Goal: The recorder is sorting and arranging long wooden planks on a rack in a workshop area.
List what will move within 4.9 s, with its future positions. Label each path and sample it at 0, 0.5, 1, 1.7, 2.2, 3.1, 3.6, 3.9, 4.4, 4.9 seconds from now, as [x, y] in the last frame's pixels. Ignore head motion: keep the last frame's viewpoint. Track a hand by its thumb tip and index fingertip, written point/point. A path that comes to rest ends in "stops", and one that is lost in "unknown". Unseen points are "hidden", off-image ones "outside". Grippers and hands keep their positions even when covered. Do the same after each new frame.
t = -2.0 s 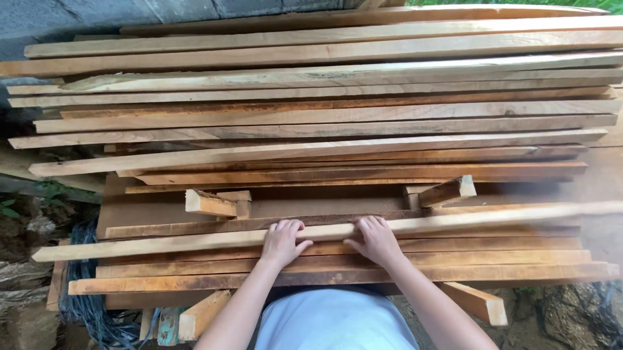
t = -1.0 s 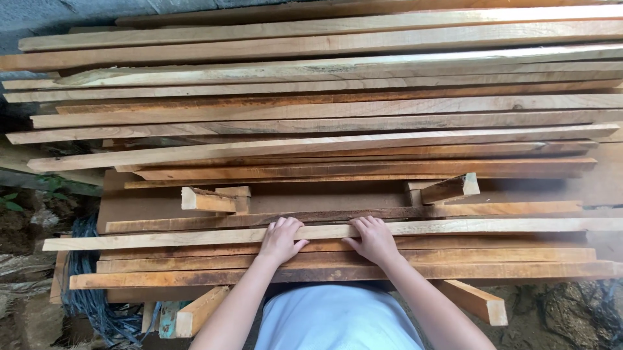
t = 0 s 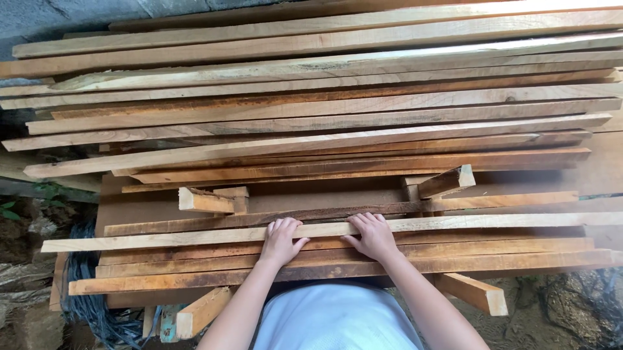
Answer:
curved pinkish-tan wooden plank: [316, 142] [316, 142] [327, 150] [332, 197] [334, 248] stops
left hand: [306, 242]/[301, 226] [297, 166]/[292, 151] [289, 161]/[285, 152] [295, 206]/[287, 184] [304, 260]/[299, 244] [309, 264]/[295, 254] [306, 263]/[297, 256] [305, 263]/[302, 249] [314, 277]/[298, 251] [308, 278]/[300, 247]
right hand: [346, 238]/[348, 222] [363, 157]/[376, 136] [379, 150]/[376, 138] [366, 204]/[386, 193] [359, 255]/[370, 239] [356, 257]/[367, 248] [358, 261]/[371, 248] [358, 259]/[363, 245] [355, 256]/[359, 248] [354, 251]/[358, 245]

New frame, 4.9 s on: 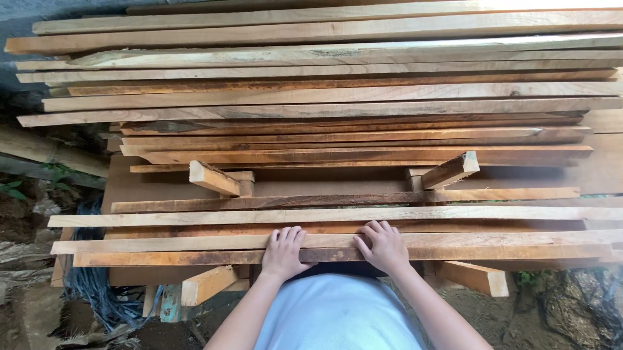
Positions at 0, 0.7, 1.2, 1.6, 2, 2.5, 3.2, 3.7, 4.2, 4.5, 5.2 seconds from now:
grainy greyish-beige wooden plank: [319, 110] [319, 110] [319, 110] [319, 110] [319, 110] [319, 110] [319, 110] [319, 110] [330, 122] [337, 128] [335, 232]
left hand: [309, 265]/[303, 233] [309, 265]/[302, 234] [316, 259]/[301, 231] [312, 265]/[304, 231] [313, 265]/[304, 231] [313, 265]/[304, 231] [325, 228]/[317, 220] [297, 135]/[288, 109] [285, 135]/[284, 117] [284, 144]/[286, 124] [323, 241]/[320, 220]
right hand: [356, 239]/[360, 233] [356, 238]/[361, 236] [356, 238]/[360, 235] [346, 249]/[358, 229] [347, 245]/[357, 228] [330, 222]/[353, 211] [352, 193]/[353, 187] [369, 133]/[382, 105] [379, 129]/[383, 116] [384, 141]/[389, 112] [354, 244]/[359, 222]

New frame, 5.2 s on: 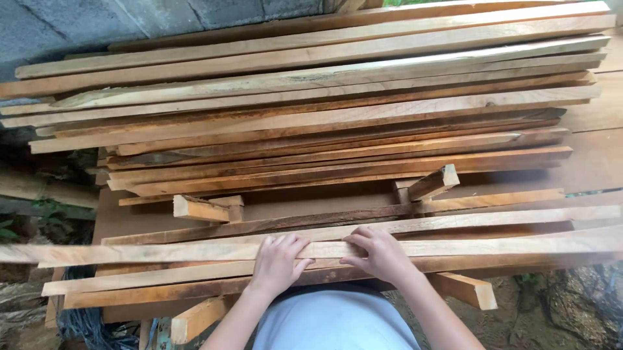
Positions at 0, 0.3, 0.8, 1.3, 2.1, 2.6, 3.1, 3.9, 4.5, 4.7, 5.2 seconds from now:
pale cream wooden plank: [329, 233] [329, 233] [326, 235] [326, 220] [323, 227] [317, 222] [321, 217] stops
grainy greyish-beige wooden plank: [323, 250] [318, 248] [318, 252] [316, 252] [313, 254] [314, 258] [322, 250] [321, 240] [320, 242] [319, 245] [314, 252]
left hand: [312, 260]/[307, 239] [304, 259]/[304, 242] [306, 262]/[306, 246] [307, 260]/[305, 244] [307, 262]/[305, 245] [308, 266]/[306, 248] [307, 261]/[307, 245] [302, 248]/[299, 238] [303, 251]/[297, 236] [302, 254]/[296, 242] [294, 261]/[289, 252]
right hand: [342, 261]/[346, 238] [332, 257]/[335, 241] [331, 242]/[333, 228] [331, 227]/[329, 212] [337, 233]/[336, 216] [344, 227]/[344, 210] [335, 224]/[336, 208] [342, 248]/[342, 231] [341, 244]/[342, 232] [341, 249]/[340, 235] [340, 259]/[345, 243]

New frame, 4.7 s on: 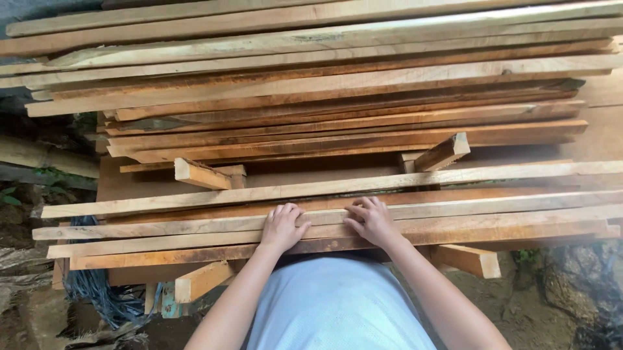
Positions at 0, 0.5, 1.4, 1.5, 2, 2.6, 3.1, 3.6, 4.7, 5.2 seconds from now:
pale cream wooden plank: [329, 188] [329, 188] [329, 188] [329, 188] [329, 188] [329, 188] [329, 188] [328, 187] [328, 201] [327, 201]
left hand: [307, 226]/[302, 215] [299, 233]/[294, 225] [305, 232]/[300, 213] [305, 232]/[299, 214] [306, 232]/[296, 213] [307, 222]/[297, 211] [308, 228]/[295, 211] [300, 208]/[293, 194] stops
right hand: [347, 223]/[347, 210] [346, 233]/[351, 217] [339, 228]/[342, 212] [339, 227]/[341, 212] [339, 224]/[342, 210] [340, 221]/[344, 208] [339, 221]/[342, 207] [349, 202]/[355, 184] [349, 208]/[354, 194] [346, 209]/[350, 195]

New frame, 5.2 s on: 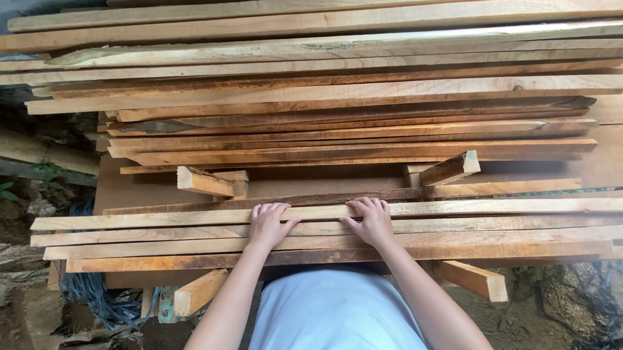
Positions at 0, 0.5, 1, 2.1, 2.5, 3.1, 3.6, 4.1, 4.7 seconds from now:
orange plank with dark bark edge: [338, 197] [338, 197] [338, 197] [343, 198] [331, 215] [334, 239] stops
left hand: [296, 220]/[289, 207] [299, 222]/[290, 209] [295, 226]/[288, 212] [297, 227]/[294, 212] [298, 229]/[292, 210] [295, 222]/[283, 210] [297, 224]/[285, 211] [296, 225]/[287, 208] [304, 230]/[290, 211]
right hand: [343, 219]/[347, 205] [345, 218]/[348, 206] [345, 222]/[349, 208] [340, 201]/[352, 191] [341, 220]/[348, 209] [335, 214]/[346, 210] [337, 219]/[344, 207] [335, 217]/[341, 205] [335, 225]/[344, 204]

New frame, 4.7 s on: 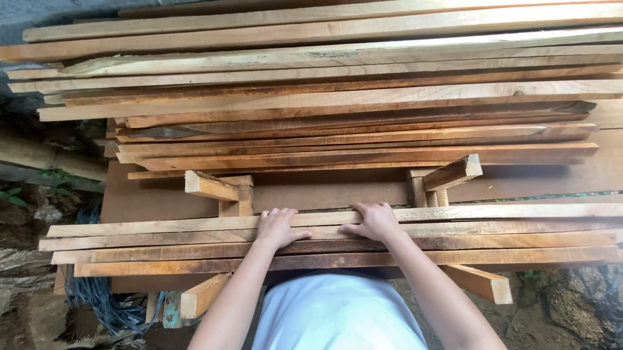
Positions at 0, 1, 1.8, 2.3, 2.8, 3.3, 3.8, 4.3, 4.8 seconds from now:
right hand: [342, 229]/[350, 209] [328, 222]/[336, 211] [330, 226]/[339, 211] [332, 221]/[340, 207] [329, 223]/[335, 208] [326, 221]/[347, 216] [336, 231]/[342, 218] [328, 223]/[330, 211] [326, 219]/[331, 209]

